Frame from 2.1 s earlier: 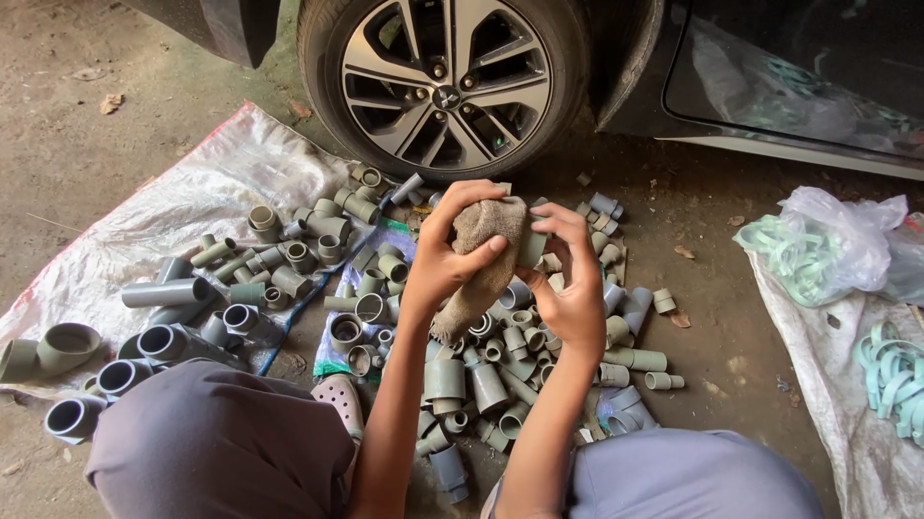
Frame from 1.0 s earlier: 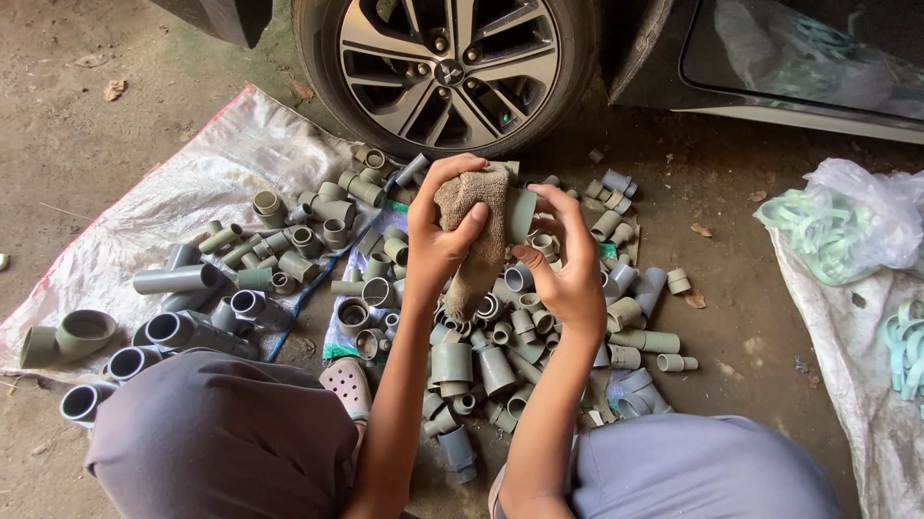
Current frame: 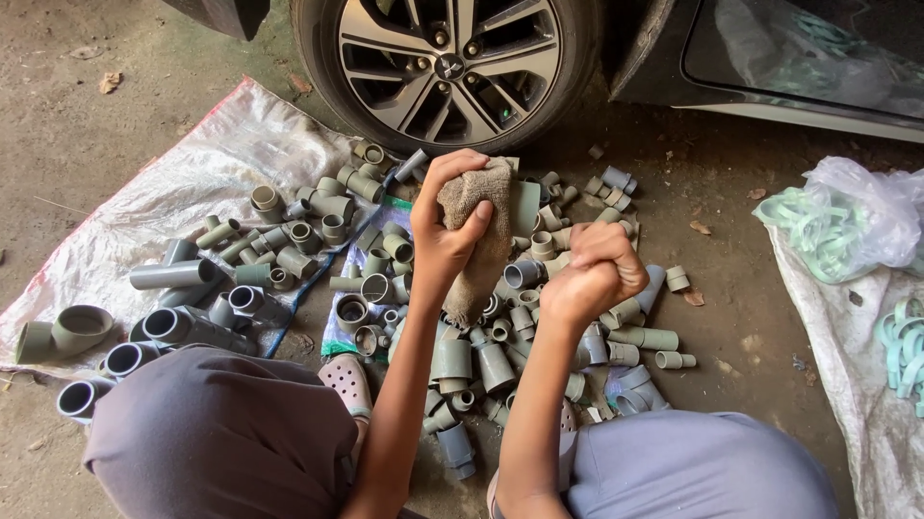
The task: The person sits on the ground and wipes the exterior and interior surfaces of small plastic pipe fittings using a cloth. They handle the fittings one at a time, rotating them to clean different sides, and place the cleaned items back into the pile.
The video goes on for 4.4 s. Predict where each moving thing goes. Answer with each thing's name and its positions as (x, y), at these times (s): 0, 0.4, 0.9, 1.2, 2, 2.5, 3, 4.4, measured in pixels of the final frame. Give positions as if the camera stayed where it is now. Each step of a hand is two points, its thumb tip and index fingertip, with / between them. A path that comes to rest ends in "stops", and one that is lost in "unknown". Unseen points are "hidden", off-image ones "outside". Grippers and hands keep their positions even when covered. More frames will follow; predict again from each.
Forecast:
brown cleaning cloth: (479, 209) (487, 207) (482, 207) (475, 207) (472, 206) (466, 205) (473, 201) (519, 197)
gray-green pipe coupling: (523, 208) (530, 212) (527, 210) (518, 213) (518, 208) (510, 210) (514, 209) (566, 201)
left hand: (493, 200)/(480, 162) (503, 203)/(490, 164) (498, 202)/(486, 165) (486, 201)/(476, 162) (486, 197)/(476, 160) (470, 192)/(464, 159) (478, 193)/(475, 159) (533, 235)/(521, 186)
right hand: (591, 240)/(576, 271) (563, 239)/(571, 247) (539, 208)/(533, 183) (512, 240)/(530, 184) (518, 224)/(532, 175) (511, 239)/(539, 173) (509, 236)/(525, 187) (581, 198)/(579, 176)

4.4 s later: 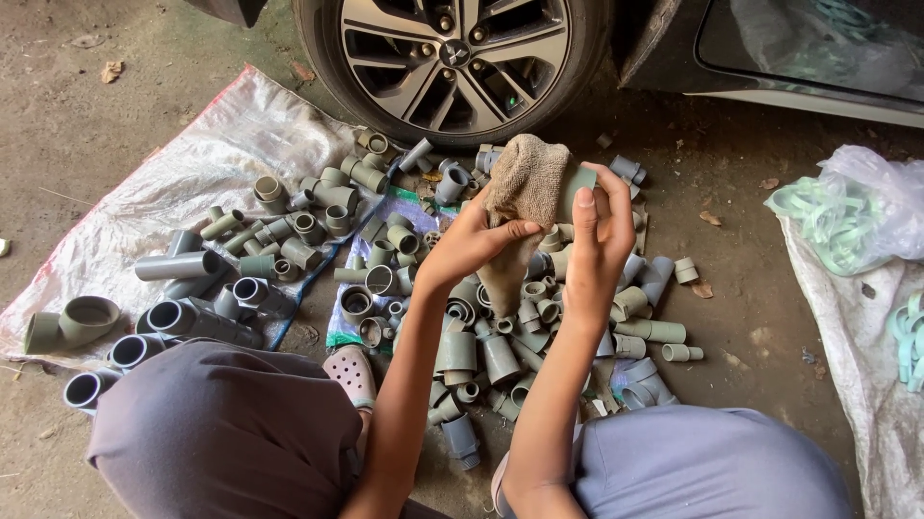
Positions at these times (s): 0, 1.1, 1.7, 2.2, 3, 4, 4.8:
brown cleaning cloth: (525, 187) (524, 178) (498, 187) (481, 178) (499, 179) (488, 191) (536, 179)
gray-green pipe coupling: (575, 192) (566, 199) (521, 225) (510, 221) (529, 209) (510, 233) (535, 217)
left hand: (540, 227)/(528, 176) (517, 202)/(507, 207) (505, 193)/(465, 223) (466, 185)/(444, 221) (513, 209)/(474, 199) (473, 221)/(476, 192) (445, 168)/(471, 168)
right hand: (590, 188)/(588, 165) (568, 202)/(575, 173) (551, 202)/(511, 202) (474, 227)/(525, 182) (508, 209)/(512, 234) (542, 213)/(485, 256) (564, 205)/(520, 243)

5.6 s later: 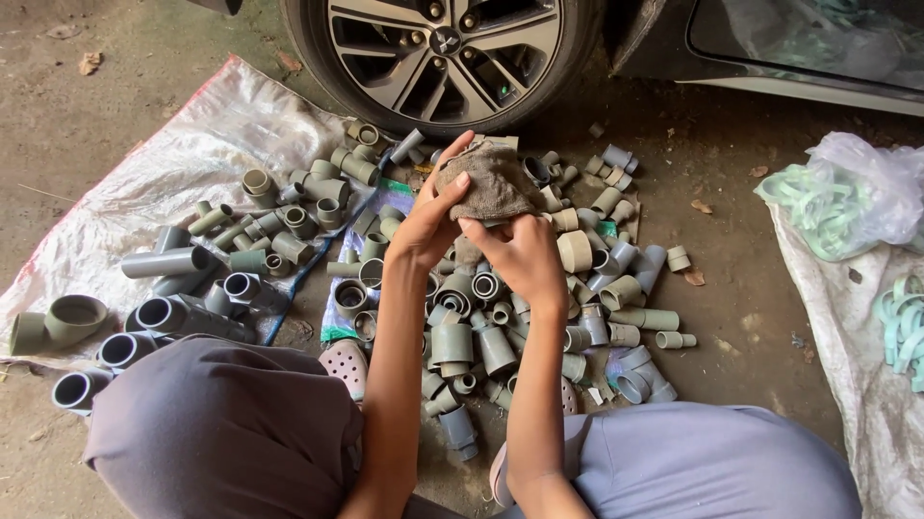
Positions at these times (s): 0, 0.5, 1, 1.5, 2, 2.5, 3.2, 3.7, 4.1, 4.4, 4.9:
brown cleaning cloth: (488, 180) (454, 152) (454, 147) (476, 156) (449, 142) (460, 140) (494, 154) (524, 189) (531, 184) (516, 172) (495, 161)
gray-green pipe coupling: (498, 219) (473, 198) (479, 186) (504, 202) (539, 189) (502, 222) (523, 229) (549, 246) (545, 242) (538, 236) (513, 220)
left hand: (468, 174)/(467, 130) (452, 154)/(408, 108) (454, 146)/(407, 109) (477, 161)/(413, 100) (418, 141)/(393, 104) (411, 150)/(406, 104) (472, 164)/(450, 101) (526, 198)/(523, 126) (546, 203)/(517, 113) (530, 202)/(492, 108) (490, 168)/(448, 102)
right hand: (454, 216)/(495, 261) (509, 186)/(482, 215) (457, 208)/(499, 166) (518, 183)/(508, 200) (587, 187)/(598, 149) (554, 190)/(534, 185) (575, 184)/(539, 196) (623, 195)/(610, 181) (601, 194)/(614, 179) (585, 194)/(595, 153) (550, 192)/(538, 183)

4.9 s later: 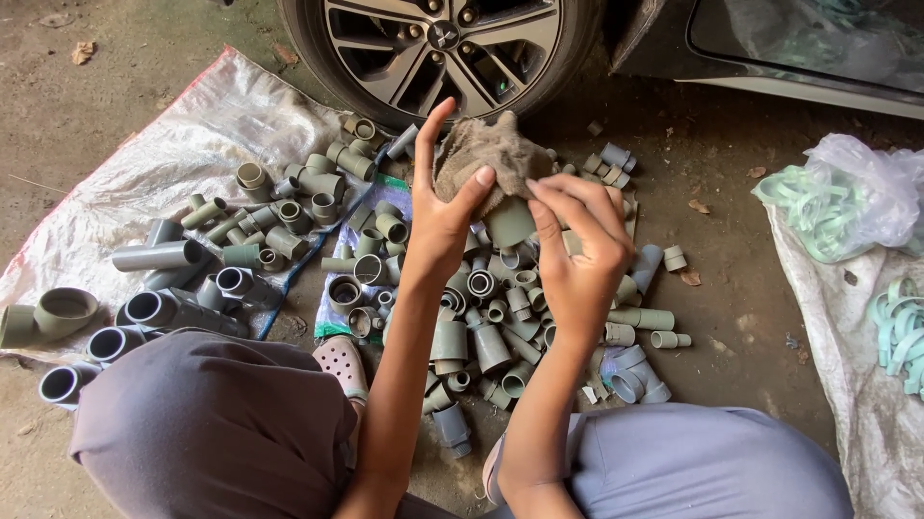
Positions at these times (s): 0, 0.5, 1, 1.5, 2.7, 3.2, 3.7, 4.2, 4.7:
brown cleaning cloth: (491, 159) (482, 168) (493, 165) (507, 239) (469, 212) (477, 197) (465, 206) (467, 199) (470, 197)
gray-green pipe coupling: (508, 219) (526, 189) (549, 190) (551, 199) (505, 190) (510, 197) stops
left hand: (485, 166)/(443, 98) (486, 165)/(491, 119) (514, 177)/(478, 130) (523, 191)/(531, 144) (462, 156)/(485, 150) (467, 163)/(494, 154) (470, 164)/(489, 149) (479, 172)/(493, 159) (481, 172)/(493, 156)
right hand: (545, 191)/(533, 182) (508, 200)/(544, 170) (554, 185)/(567, 171) (561, 188)/(553, 178) (522, 203)/(540, 162) (515, 220)/(534, 168) (516, 213)/(529, 159) (509, 220)/(527, 171) (518, 210)/(528, 162)

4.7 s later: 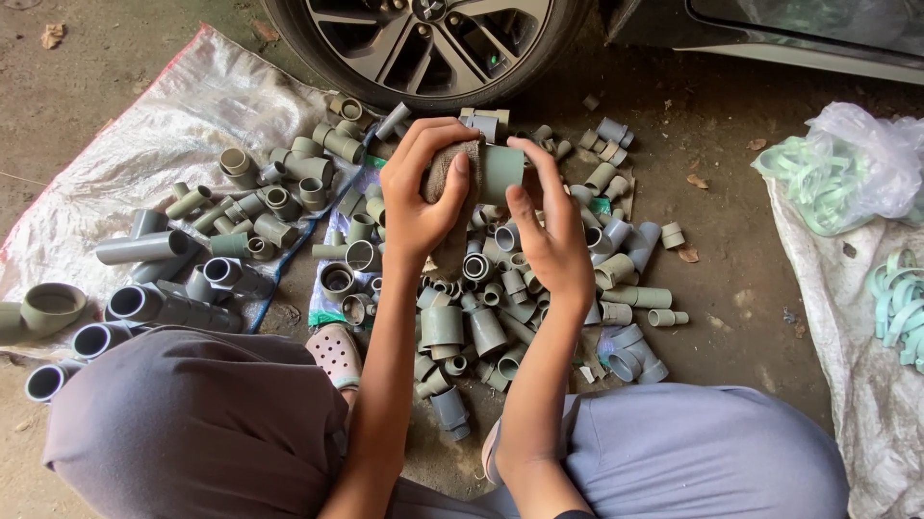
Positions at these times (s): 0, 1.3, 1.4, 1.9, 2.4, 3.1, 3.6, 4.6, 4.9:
brown cleaning cloth: (452, 180) (477, 179) (476, 179) (472, 188) (464, 170) (471, 170) (485, 205) (477, 195) (487, 196)
gray-green pipe coupling: (500, 174) (518, 181) (515, 179) (512, 181) (513, 177) (509, 177) (534, 183) (519, 178) (530, 182)
left hand: (462, 152)/(475, 135) (489, 162)/(501, 146) (488, 161)/(500, 144) (470, 150)/(493, 134) (468, 151)/(488, 133) (461, 150)/(491, 134) (454, 150)/(494, 137) stops
right hand: (503, 193)/(514, 140) (508, 191)/(512, 151) (509, 190)/(511, 149) (525, 173)/(518, 134) (491, 169)/(508, 129) (477, 192)/(511, 127) (515, 153)/(521, 141) (494, 175)/(518, 123) (520, 153)/(518, 136)

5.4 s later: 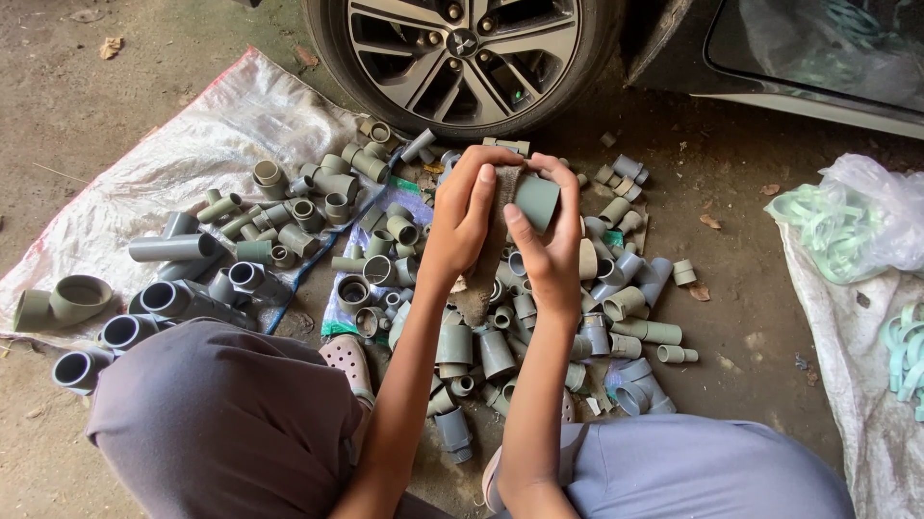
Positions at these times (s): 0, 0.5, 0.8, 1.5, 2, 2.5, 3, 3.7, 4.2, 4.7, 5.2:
brown cleaning cloth: (495, 216) (496, 216) (490, 210) (463, 195) (446, 182) (472, 184) (543, 239) (517, 205) (524, 177) (522, 237) (532, 213)
gray-green pipe coupling: (533, 200) (535, 197) (523, 193) (591, 186) (568, 170) (528, 174) (639, 179) (617, 187) (597, 203) (599, 206) (604, 215)
left hand: (477, 161)/(510, 150) (481, 161)/(512, 147) (470, 161)/(494, 143) (421, 156)/(449, 145) (383, 145)/(401, 127) (429, 153)/(450, 123) (527, 205)/(545, 165) (521, 202)/(489, 177) (515, 192)/(497, 159) (545, 227)/(588, 215) (557, 212)/(563, 190)
right hand: (505, 204)/(534, 158) (506, 201)/(532, 157) (540, 189)/(540, 172) (644, 195)/(621, 166) (610, 185)/(586, 172) (549, 184)/(547, 155) (662, 189)/(636, 177) (652, 197)/(628, 179) (643, 193)/(616, 171) (626, 196)/(618, 181) (632, 211)/(625, 181)

